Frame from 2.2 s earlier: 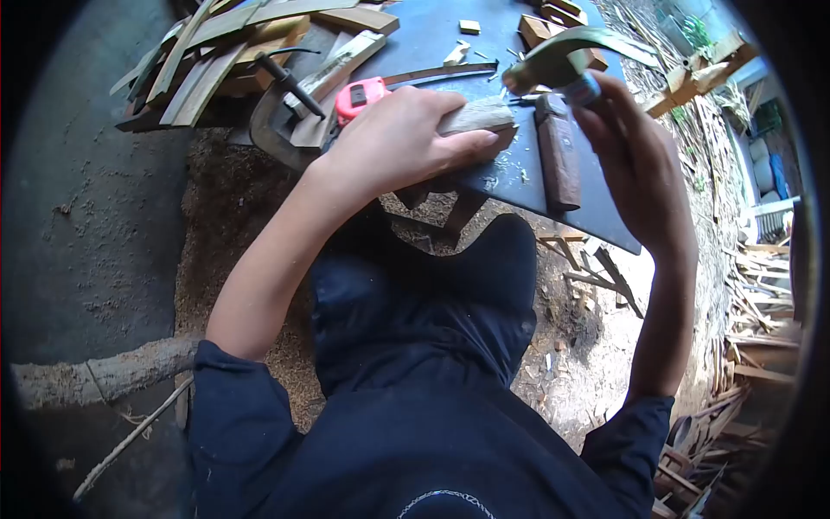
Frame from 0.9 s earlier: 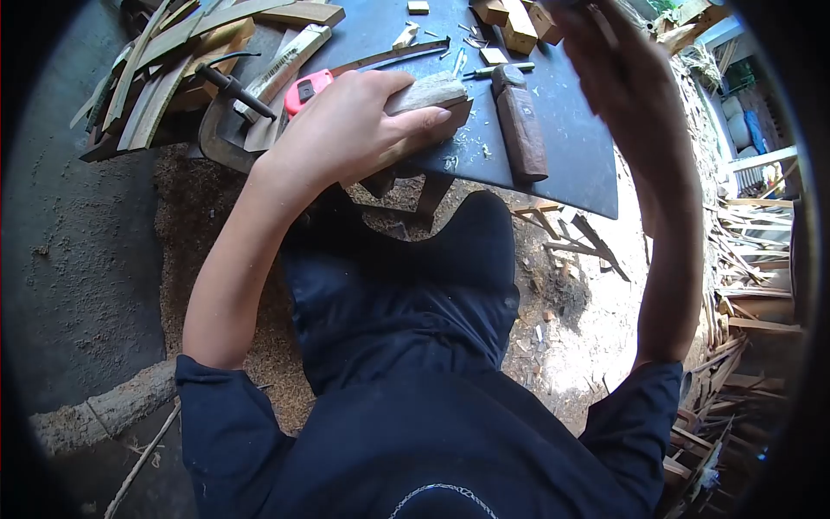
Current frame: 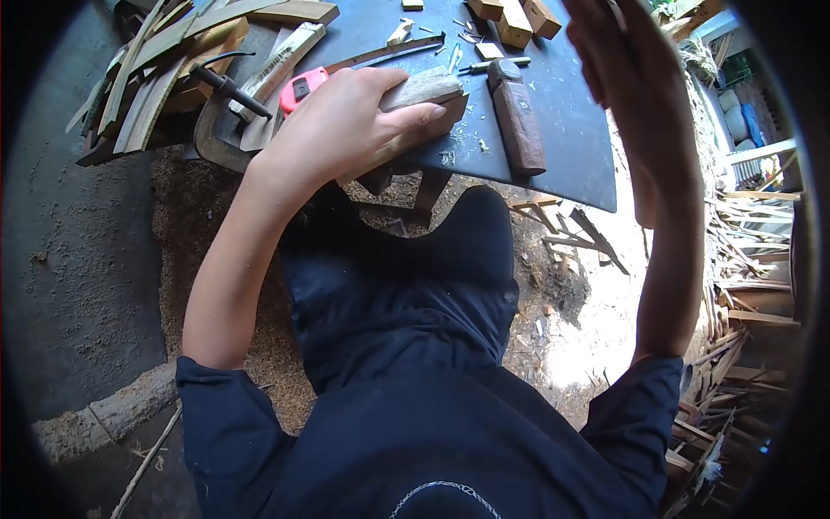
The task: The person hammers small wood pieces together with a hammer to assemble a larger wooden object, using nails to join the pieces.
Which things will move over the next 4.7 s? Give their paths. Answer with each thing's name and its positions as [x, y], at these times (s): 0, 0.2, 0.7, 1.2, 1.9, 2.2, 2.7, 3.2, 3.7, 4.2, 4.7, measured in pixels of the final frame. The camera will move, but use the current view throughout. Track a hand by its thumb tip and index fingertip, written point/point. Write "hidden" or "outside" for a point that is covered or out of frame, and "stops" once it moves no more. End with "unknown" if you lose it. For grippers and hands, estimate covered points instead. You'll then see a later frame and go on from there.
claw hammer: [612, 26] [504, 36] [544, 34] [600, 136] [605, 150] [635, 193] stops
short wooden bar: [409, 93] [408, 94] [411, 95] [418, 97] [403, 71] [447, 84] [414, 103] [375, 87] [378, 128] [415, 126] [457, 138]
L-shaped wooden assembly: [431, 127] [430, 126] [435, 127] [437, 127] [480, 70] [532, 76] [539, 93] [536, 71] [480, 62] [479, 41] [479, 41]
left hand: [438, 118]/[397, 100] [443, 114]/[400, 96] [447, 118]/[402, 102] [452, 121]/[406, 93] [468, 45]/[445, 42] [507, 51]/[488, 51] [515, 77]/[486, 59] [447, 99]/[425, 49] [379, 146]/[365, 96] [423, 144]/[423, 98] [454, 127]/[478, 100]
right hand: [553, 20]/outside [515, 63]/[503, 24] [540, 66]/[533, 28] [585, 129]/[597, 105] [578, 124]/[590, 104] [565, 107]/[563, 54] [561, 103]/[550, 46] [570, 79]/[567, 46] [468, 39]/[487, 44] [512, 66]/[518, 44] [493, 128]/[503, 81]

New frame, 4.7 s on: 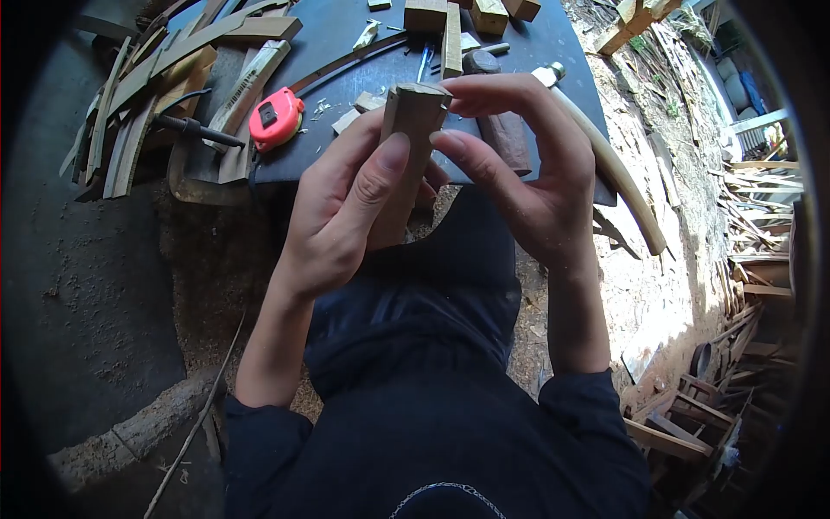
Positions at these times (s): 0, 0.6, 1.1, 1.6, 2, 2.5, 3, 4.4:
claw hammer: [597, 145] [596, 142] [678, 213] [698, 236] [701, 234] [702, 223] [694, 216] [656, 208]
short wooden bar: [405, 162] [481, 192] [603, 183] [600, 180] [599, 179] [598, 179] [598, 179] [552, 157]
left hand: [392, 156]/[430, 110] [482, 223]/[485, 165] [606, 203]/[587, 169] [600, 194]/[599, 151] [599, 193]/[594, 150] [602, 193]/[592, 150] [598, 193]/[593, 150] [573, 178]/[561, 162]
right hand: [448, 143]/[452, 86] [590, 152]/[611, 140] [690, 245]/[665, 248] [705, 272]/[683, 262] [710, 263]/[692, 259] [710, 246]/[690, 242] [696, 242]/[682, 240] [628, 240]/[653, 218]

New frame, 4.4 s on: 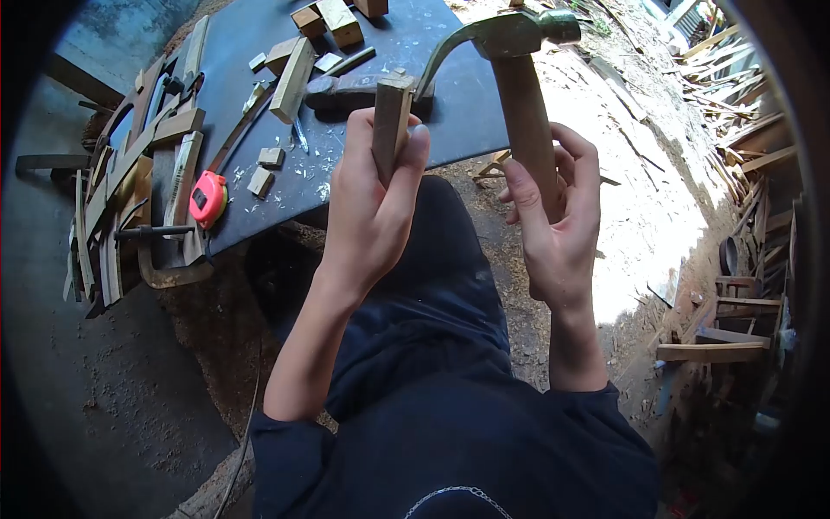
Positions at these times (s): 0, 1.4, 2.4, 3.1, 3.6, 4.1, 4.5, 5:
claw hammer: [525, 117] [487, 138] [487, 202] [472, 268] [470, 281] [422, 261] [390, 253] [378, 228]
short wooden bar: [390, 130] [357, 171] [353, 264] [350, 334] [361, 350] [300, 248] [270, 253] [272, 233]
left hand: [418, 137]/[405, 129] [347, 172]/[346, 197] [381, 296]/[342, 241] [324, 285]/[314, 284] [369, 375]/[313, 292] [299, 201]/[267, 144] [185, 190]/[356, 191] [198, 166]/[324, 174]
right hand: [512, 165]/[541, 129] [517, 192]/[506, 131] [518, 262]/[496, 189] [513, 316]/[475, 252] [511, 302]/[474, 264] [451, 295]/[428, 247] [444, 253]/[419, 227] [431, 226]/[410, 207]

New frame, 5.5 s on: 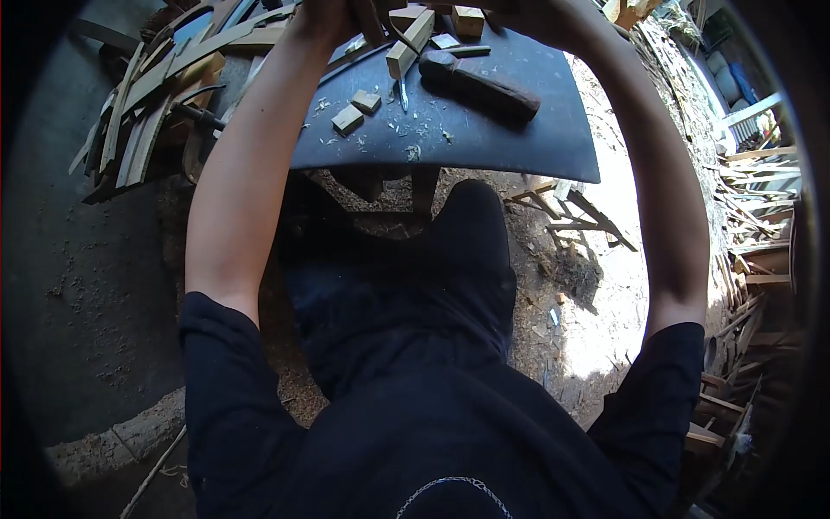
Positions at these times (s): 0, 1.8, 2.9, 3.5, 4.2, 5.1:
claw hammer: [434, 6] outside outside [489, 16] [475, 20] hidden
short wooden bar: [370, 18] outside outside outside outside hidden
right hand: [501, 10]/outside outside [473, 15]/outside [487, 38]/[475, 32] [467, 43]/[465, 38] unknown

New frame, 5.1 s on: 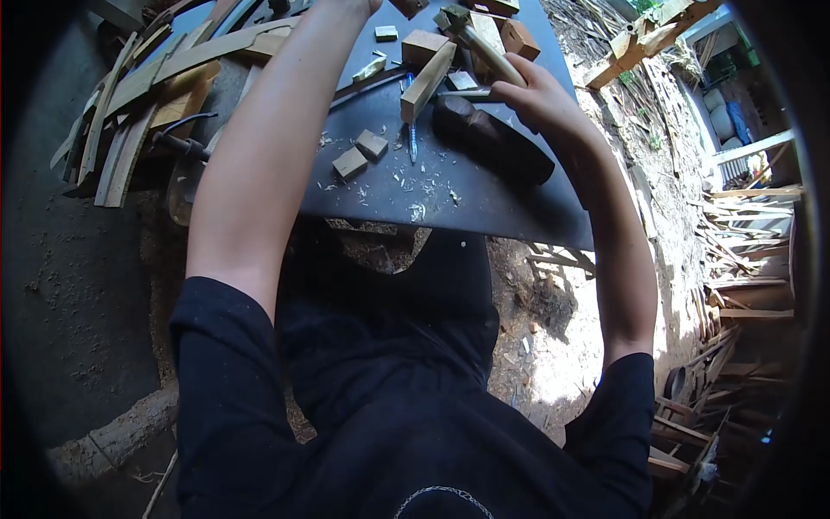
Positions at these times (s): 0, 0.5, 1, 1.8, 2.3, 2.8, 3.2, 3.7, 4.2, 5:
claw hammer: hidden hidden [530, 104] [516, 83] [510, 77] [523, 91] [526, 98] stops
short wooden bar: hidden hidden hidden [341, 117] [330, 144] [407, 192] [417, 193] [437, 192] [430, 179] [430, 179]
dark wooden mallet: [493, 140] [493, 140] [493, 140] [493, 140] [493, 140] [493, 140] [493, 140] [492, 139] [562, 160] [559, 164]
thin metal chisel: [466, 95] [466, 95] [466, 95] [466, 95] [466, 95] [466, 95] [466, 95] [466, 95] [466, 95] [501, 113]

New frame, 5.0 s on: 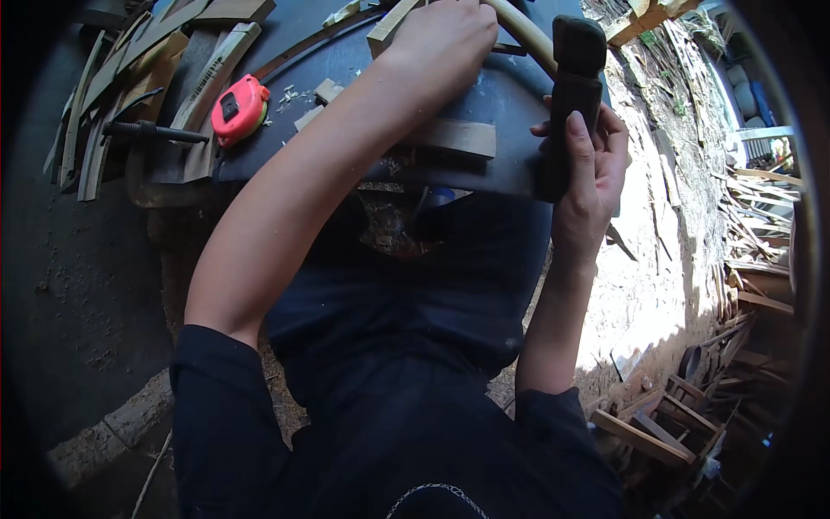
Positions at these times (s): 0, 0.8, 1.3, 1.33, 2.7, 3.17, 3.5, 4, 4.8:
dark wooden mallet: [573, 106] [618, 189] [595, 182] [596, 182] [650, 195] [660, 193] [678, 215] [620, 185] [570, 171]
thin metal chisel: [499, 48] [436, 146] [426, 133] [427, 133] [404, 100] [406, 105] [410, 106] [401, 107] [381, 109]
left hand: [464, 43]/[463, 32] [474, 150]/[458, 114] [459, 116]/[431, 117] [460, 114]/[433, 116] [431, 59]/[401, 75] [430, 68]/[403, 83] [426, 74]/[408, 91] [419, 80]/[403, 89] [398, 81]/[386, 88]
right hand: [573, 114]/[582, 97] [617, 196]/[611, 160] [585, 196]/[585, 155] [585, 197]/[585, 155] [559, 210]/[653, 149] [620, 231]/[635, 155] [656, 248]/[646, 154] [615, 216]/[580, 147] [548, 180]/[527, 146]

